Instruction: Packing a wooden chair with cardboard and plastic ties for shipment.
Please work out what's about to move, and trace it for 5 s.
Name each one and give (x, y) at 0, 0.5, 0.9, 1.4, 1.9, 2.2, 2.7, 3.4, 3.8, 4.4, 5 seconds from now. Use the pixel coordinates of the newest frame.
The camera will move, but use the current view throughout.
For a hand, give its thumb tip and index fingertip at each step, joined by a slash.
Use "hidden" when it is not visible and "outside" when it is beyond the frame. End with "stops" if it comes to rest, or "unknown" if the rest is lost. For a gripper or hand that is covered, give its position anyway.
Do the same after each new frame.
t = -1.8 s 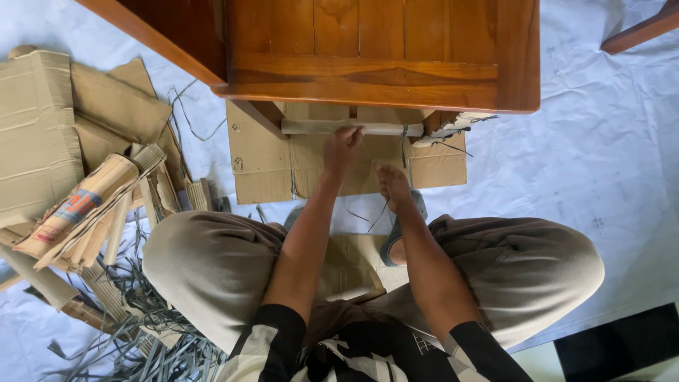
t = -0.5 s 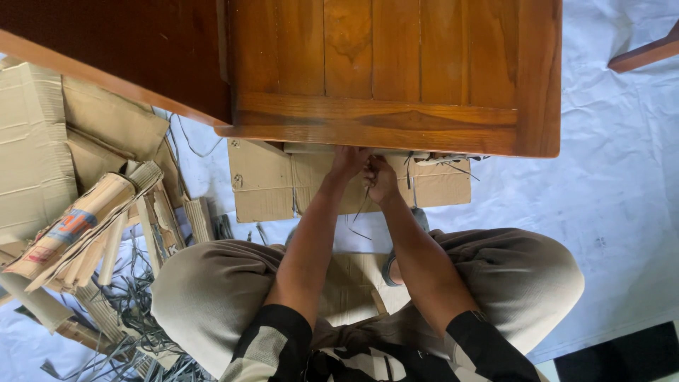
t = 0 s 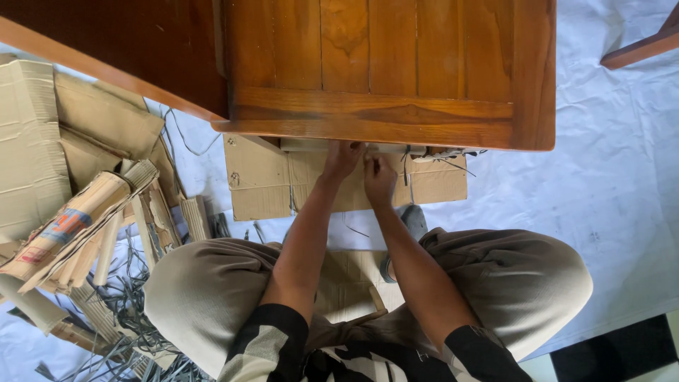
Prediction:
right hand: (368, 154)/(367, 160) (387, 115)/(387, 121) (389, 151)/(380, 159) (369, 157)/(365, 156) (372, 160)/(374, 160) (373, 163)/(369, 160) (367, 170)/(365, 168) (369, 160)/(367, 159) (376, 153)/(379, 153) (376, 153)/(371, 160) (375, 149)/(372, 156)

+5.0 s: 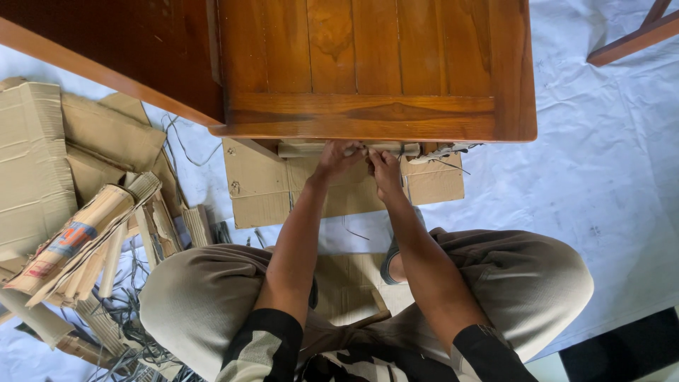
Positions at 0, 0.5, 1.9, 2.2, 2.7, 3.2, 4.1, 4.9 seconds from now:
dark plastic tie: (366, 150) (362, 149) (353, 146) (356, 146) (352, 145) (353, 143) (358, 142) (357, 153)
left hand: (365, 153)/(363, 150) (353, 139)/(344, 141) (356, 149)/(357, 145) (358, 151)/(356, 147) (358, 152)/(355, 147) (356, 149)/(357, 145) stops
right hand: (370, 149)/(367, 156) (366, 160)/(366, 161) (365, 150)/(364, 150) (368, 148)/(368, 148) (364, 150)/(361, 147) (363, 152)/(362, 148) (366, 151)/(364, 149) (366, 168)/(366, 167)

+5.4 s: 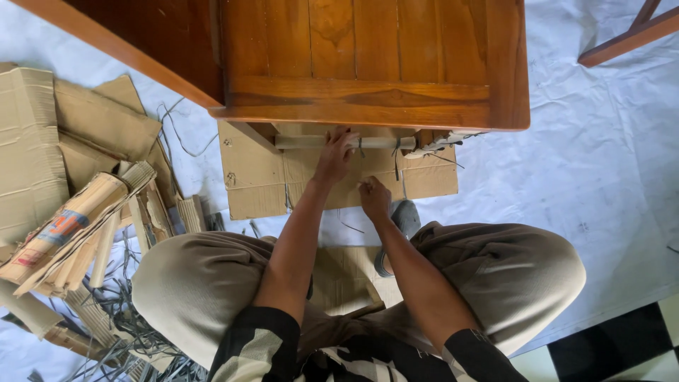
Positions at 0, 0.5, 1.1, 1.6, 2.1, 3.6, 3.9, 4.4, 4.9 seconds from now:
wooden chair: (353, 55) (353, 55) (348, 59) (359, 33) (358, 34) (227, 139) stops
large flat cardboard sheet with staples: (355, 164) (355, 164) (332, 167) (341, 107) (308, 85) stops
torn corrugated cardboard strip: (191, 214) (191, 214) (191, 214) (191, 214) (191, 214) (191, 214) (191, 214) (219, 226) (245, 201)
left hand: (351, 149)/(358, 135) (307, 149)/(312, 139) (229, 107)/(218, 87) (267, 108)/(256, 80) (277, 127)/(272, 109) (272, 216)/(266, 212) (251, 238)/(239, 238) (253, 238)/(243, 237) (276, 222)/(272, 209)
right hand: (361, 185)/(362, 184) (398, 138)/(397, 137) (439, 112)/(460, 112) (476, 66)/(467, 48) (465, 68)/(445, 64) (267, 213)/(268, 209) (271, 217)/(272, 211) (265, 231)/(268, 223) (264, 211)/(264, 197)

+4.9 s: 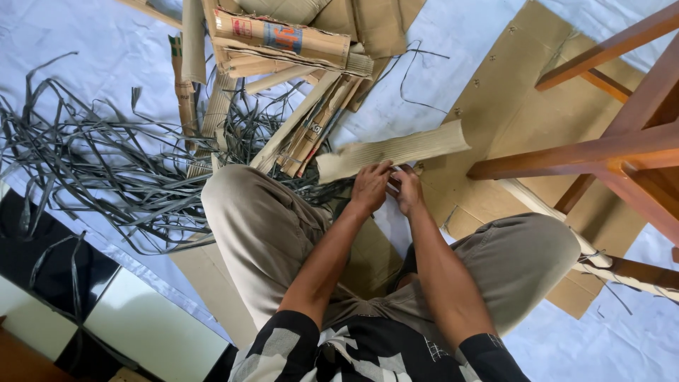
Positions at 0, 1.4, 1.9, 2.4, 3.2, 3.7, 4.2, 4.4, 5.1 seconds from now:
torn corrugated cardboard strip: (393, 151) (409, 111) stops
bundle of folded printed cardboard strips: (308, 122) (308, 122) (308, 122) (308, 122) (319, 125) (336, 122) (363, 127) stops
left hand: (381, 184)/(390, 175) (346, 179)/(345, 170) (352, 186)/(349, 179) (353, 188)/(350, 190) (310, 155)/(299, 143) (305, 161)/(295, 159) (350, 162)/(336, 159) (301, 151)/(263, 145) (318, 162)/(293, 140)
right hand: (391, 171)/(396, 161) (407, 160)/(427, 143) (386, 185)/(393, 173) (384, 187)/(390, 177) (377, 191)/(380, 181) (378, 195)/(380, 185) (376, 193)/(378, 183) (377, 194)/(379, 184) (377, 198)/(379, 189)

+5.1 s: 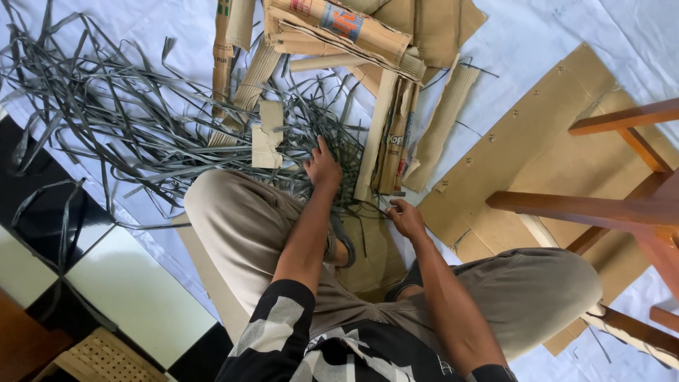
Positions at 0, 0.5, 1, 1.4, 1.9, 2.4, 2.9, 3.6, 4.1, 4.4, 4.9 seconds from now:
dark plastic tie: hidden (383, 210) (379, 214) (380, 213) (389, 196) (403, 203) (414, 183) (454, 180) (486, 228) (503, 247) (528, 271)
left hand: (337, 164)/(318, 138) (357, 177)/(361, 156) (347, 154)/(345, 147) (345, 161)/(338, 159) (384, 186)/(379, 182) (388, 196)/(386, 191) (400, 181)/(400, 174) (457, 189)/(454, 184) (478, 228)/(472, 221) (489, 245)/(479, 241) (500, 284)/(494, 280)
right hand: (389, 210)/(391, 202) (390, 210)/(393, 202) (392, 211)/(394, 202) (391, 211)/(392, 203) (397, 192)/(394, 189) (419, 189)/(418, 189) (422, 185)/(420, 181) (423, 218)/(423, 210) (487, 237)/(490, 225) (503, 248)/(500, 241) (519, 276)/(515, 275)

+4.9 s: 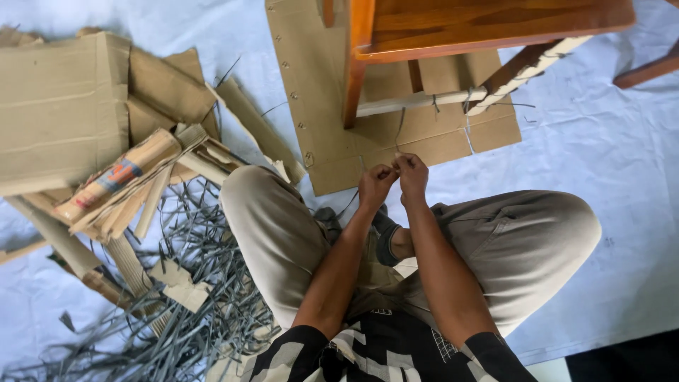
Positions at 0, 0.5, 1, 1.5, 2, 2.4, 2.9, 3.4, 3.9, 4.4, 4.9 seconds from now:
dark plastic tie: (398, 143) (429, 137) (417, 144) (408, 154) (398, 144) (400, 147) (412, 113) (409, 106) (412, 105) (402, 119) (399, 120)
left hand: (397, 173)/(394, 175) (416, 178)/(415, 175) (402, 121)/(406, 103) (405, 110)/(403, 110) (407, 102)/(400, 110) (410, 100)/(402, 108) (408, 103)/(399, 110) (407, 108)/(398, 114) (406, 107)/(397, 113) (399, 112)/(395, 114) (395, 111)/(396, 110)
right hand: (397, 154)/(396, 156) (431, 144)/(434, 150) (418, 139)/(417, 141) (413, 124)/(409, 126) (408, 118)/(407, 117) (409, 118)/(405, 114) (417, 107)/(411, 118) (422, 74)/(417, 85) (441, 84)/(430, 92) (413, 116)/(405, 114) (398, 121)/(392, 126)

